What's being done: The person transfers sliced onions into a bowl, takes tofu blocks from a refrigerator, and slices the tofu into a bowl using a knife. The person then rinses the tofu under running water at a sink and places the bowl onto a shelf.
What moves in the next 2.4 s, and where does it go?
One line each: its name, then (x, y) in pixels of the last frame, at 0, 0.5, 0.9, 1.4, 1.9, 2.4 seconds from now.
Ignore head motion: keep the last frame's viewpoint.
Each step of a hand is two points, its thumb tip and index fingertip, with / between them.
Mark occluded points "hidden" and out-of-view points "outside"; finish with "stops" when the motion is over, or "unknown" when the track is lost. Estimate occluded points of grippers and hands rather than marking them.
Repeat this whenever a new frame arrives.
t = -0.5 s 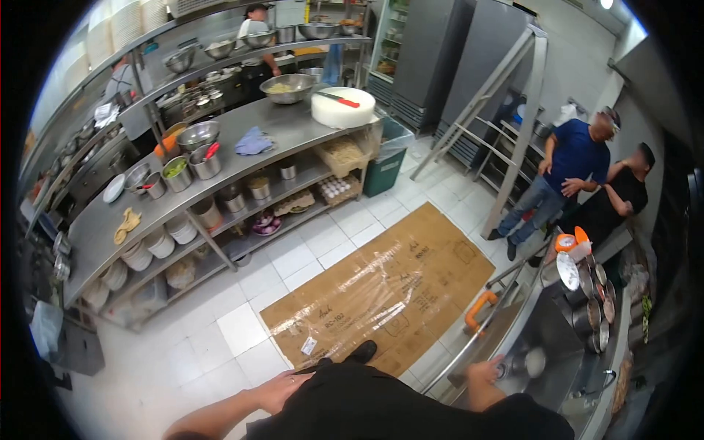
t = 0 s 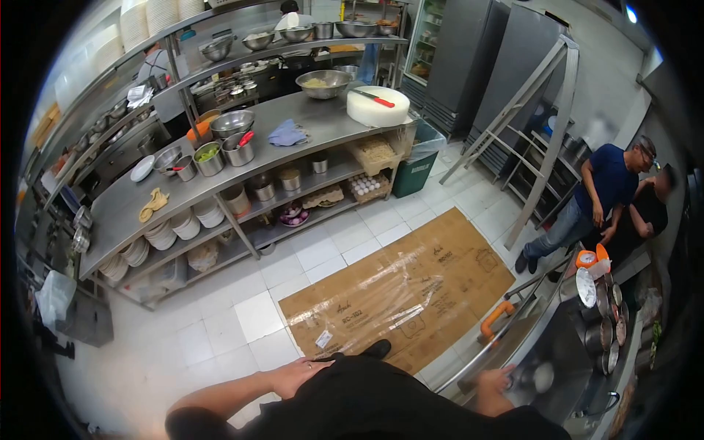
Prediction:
left hand: (311, 398)/(333, 362) (304, 400)/(325, 365) (309, 388)/(324, 365) (318, 383)/(335, 363) (310, 386)/(326, 369) (308, 389)/(324, 372)

